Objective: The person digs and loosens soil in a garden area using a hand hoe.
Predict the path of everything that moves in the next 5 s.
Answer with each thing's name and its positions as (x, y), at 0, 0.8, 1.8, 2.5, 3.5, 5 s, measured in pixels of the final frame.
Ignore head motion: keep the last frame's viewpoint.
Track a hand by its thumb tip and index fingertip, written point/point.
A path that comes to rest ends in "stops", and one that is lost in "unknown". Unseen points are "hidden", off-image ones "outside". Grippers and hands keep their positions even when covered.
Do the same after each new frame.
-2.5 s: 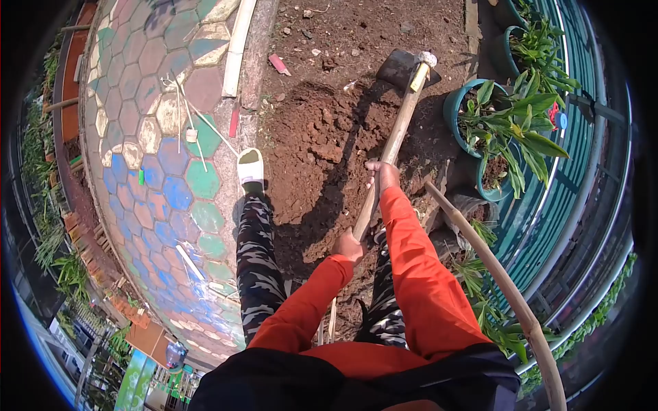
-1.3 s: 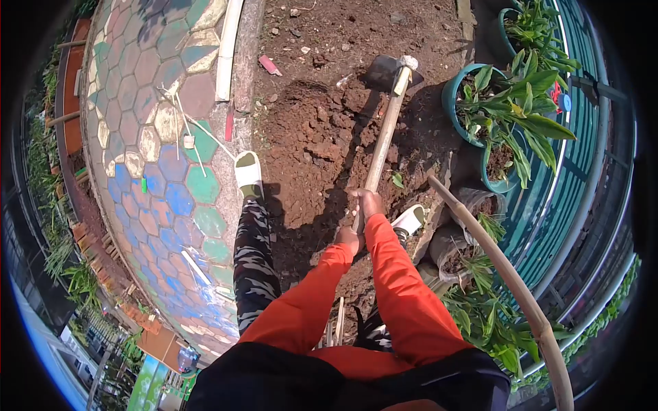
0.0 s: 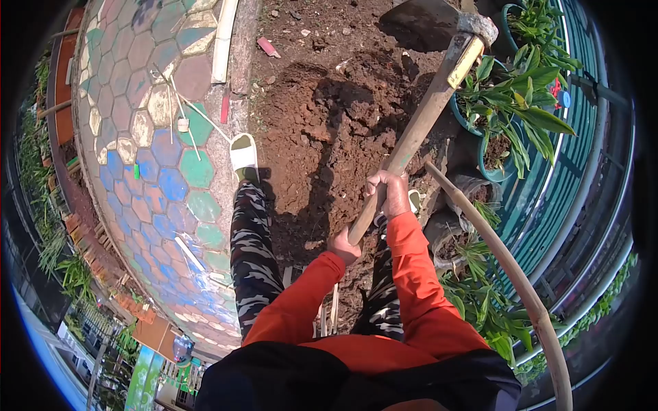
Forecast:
wooden-handled hoe: (424, 118) (442, 114) (399, 120) outside (303, 74) (299, 87)
left hand: (361, 238)/(354, 227) (369, 232)/(362, 222) (358, 254)/(349, 244) (393, 120)/(385, 106) (309, 203)/(304, 197) (312, 185)/(309, 189)
right hand: (374, 175)/(378, 180) (392, 162)/(397, 165) (359, 179)/(365, 183) (436, 25)/(449, 12) (292, 110)/(291, 112) (287, 118)/(289, 123)

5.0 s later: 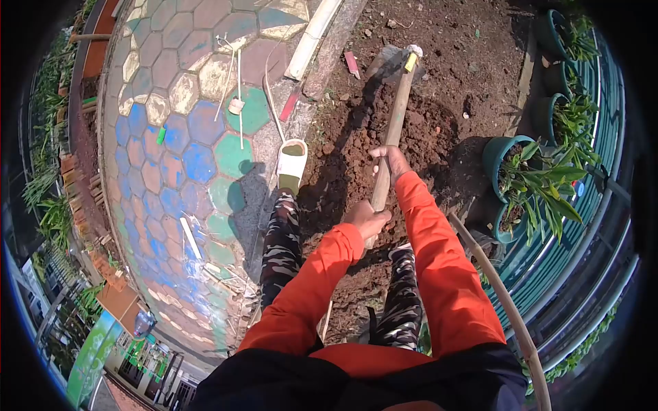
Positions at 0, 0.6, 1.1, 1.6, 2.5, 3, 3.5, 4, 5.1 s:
wooden-handled hoe: (396, 123) (396, 169) (482, 106) (391, 127) (397, 164) (439, 110) (444, 155) (432, 169) (402, 212)
left hand: (381, 217)/(375, 219) (358, 277)/(352, 268) (399, 210)/(393, 198) (377, 224)/(372, 228) (365, 279)/(355, 269) (386, 223)/(378, 217) (387, 260)/(377, 246) (396, 264)/(388, 257) (368, 314)/(362, 306)
right hand: (374, 147)/(373, 151) (365, 200)/(369, 203) (434, 141)/(442, 137) (364, 159)/(366, 161) (362, 218)/(368, 219) (404, 144)/(407, 146) (402, 201)/(409, 205) (405, 193)/(406, 196) (374, 255)/(378, 258)

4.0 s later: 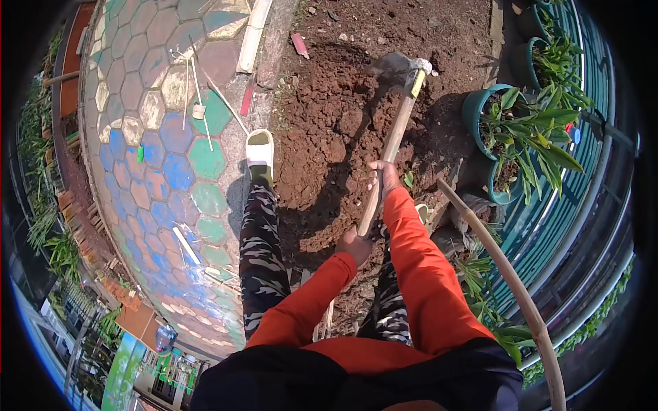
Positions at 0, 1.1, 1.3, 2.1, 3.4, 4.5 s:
wooden-handled hoe: (397, 134) (373, 185) (403, 160) (401, 106) hidden (394, 113)
left hand: (373, 241)/(365, 235) (356, 298)/(349, 290) (370, 282)/(364, 274) (364, 208)/(359, 206) (506, 70)/(494, 53) (359, 226)/(356, 217)
right hand: (371, 164)/(374, 167) (347, 235)/(352, 237) (367, 223)/(373, 226) (363, 152)/(367, 158) (558, 25)/(553, 18) (361, 159)/(365, 161)

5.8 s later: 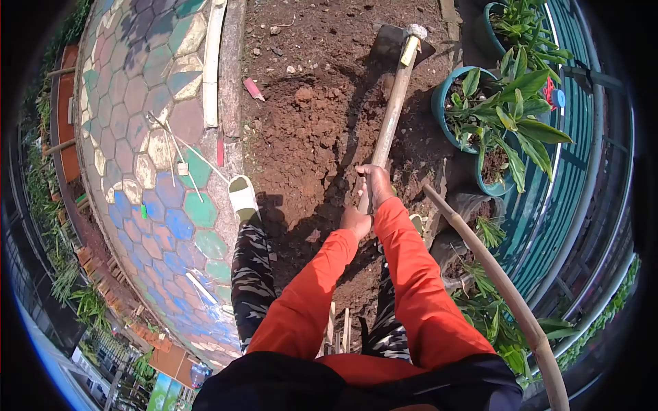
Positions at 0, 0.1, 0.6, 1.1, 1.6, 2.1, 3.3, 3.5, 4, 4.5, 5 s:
wooden-handled hoe: (394, 109) (399, 103) (397, 120) (438, 158) (587, 42) (412, 95) (536, 115) (591, 97) (402, 123) (409, 116) (370, 189)
left hand: (371, 214)/(368, 216) (382, 203)/(379, 206) (364, 238)/(359, 231) (360, 271)/(352, 258) (486, 123)/(476, 108) (408, 193)/(399, 181) (418, 227)/(410, 212) (536, 130)/(526, 110) (377, 228)/(373, 225) (392, 215)/(386, 202) (354, 301)/(346, 291)
right hand: (361, 167)/(364, 171) (370, 148)/(374, 152) (366, 167)/(370, 170) (367, 229)/(375, 226) (519, 49)/(528, 55) (390, 123)/(393, 126) (450, 186)/(464, 182) unknown

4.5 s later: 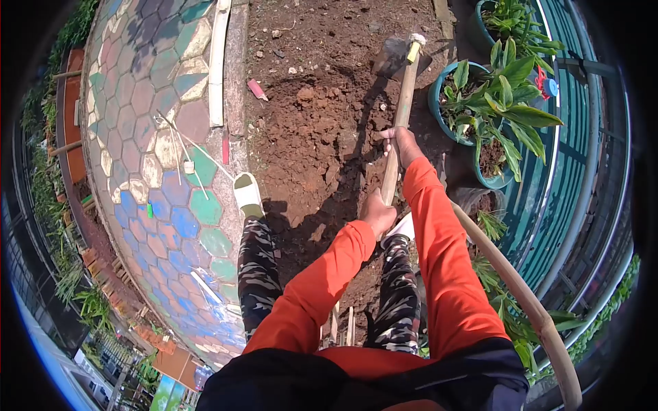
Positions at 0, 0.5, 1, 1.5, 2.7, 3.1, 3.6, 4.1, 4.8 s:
wooden-handled hoe: (404, 108) (370, 181) hidden (371, 147) (495, 77) (380, 163) (483, 130) (517, 64) (398, 132)
left hand: (390, 203)/(385, 191) (357, 292)/(348, 283) (482, 124)/(467, 102) (381, 232)/(376, 233) (418, 216)/(405, 200) (368, 265)/(364, 259) (397, 259)/(390, 241) (416, 165)/(415, 154) (404, 199)/(400, 189)
right hand: (384, 130)/(385, 133) (342, 236)/(348, 239) (511, 33)/(514, 34) (356, 197)/(360, 202) (420, 164)/(429, 161) (359, 209)/(365, 217) (399, 238)/(404, 226) (424, 115)/(432, 120) (385, 116)/(388, 120)

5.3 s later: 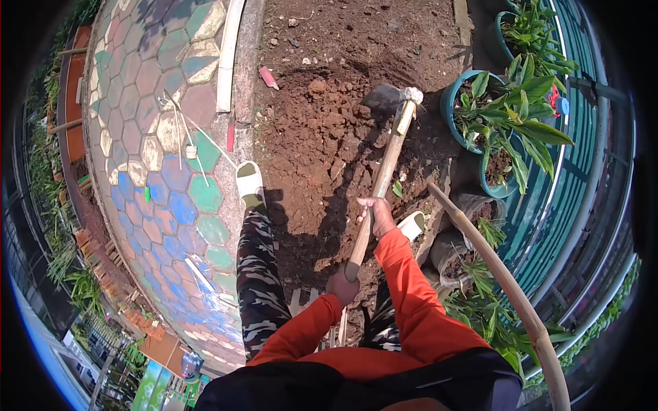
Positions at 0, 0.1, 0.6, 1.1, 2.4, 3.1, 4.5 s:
wooden-handled hoe: (390, 162) (394, 174) hidden (403, 131) (409, 121) (394, 151) (413, 109)
left hand: (357, 276)/(349, 265) (348, 283)/(339, 270) (479, 137)/(473, 127) (369, 235)/(363, 235) (384, 215)/(378, 217) (360, 263)/(352, 256) (411, 187)/(404, 190)
right hand: (361, 199)/(365, 201) (359, 212)/(363, 215) (587, 97)/(586, 73) (374, 164)/(377, 168) (386, 148)/(386, 153) (362, 198)/(366, 200) (398, 116)/(401, 121)

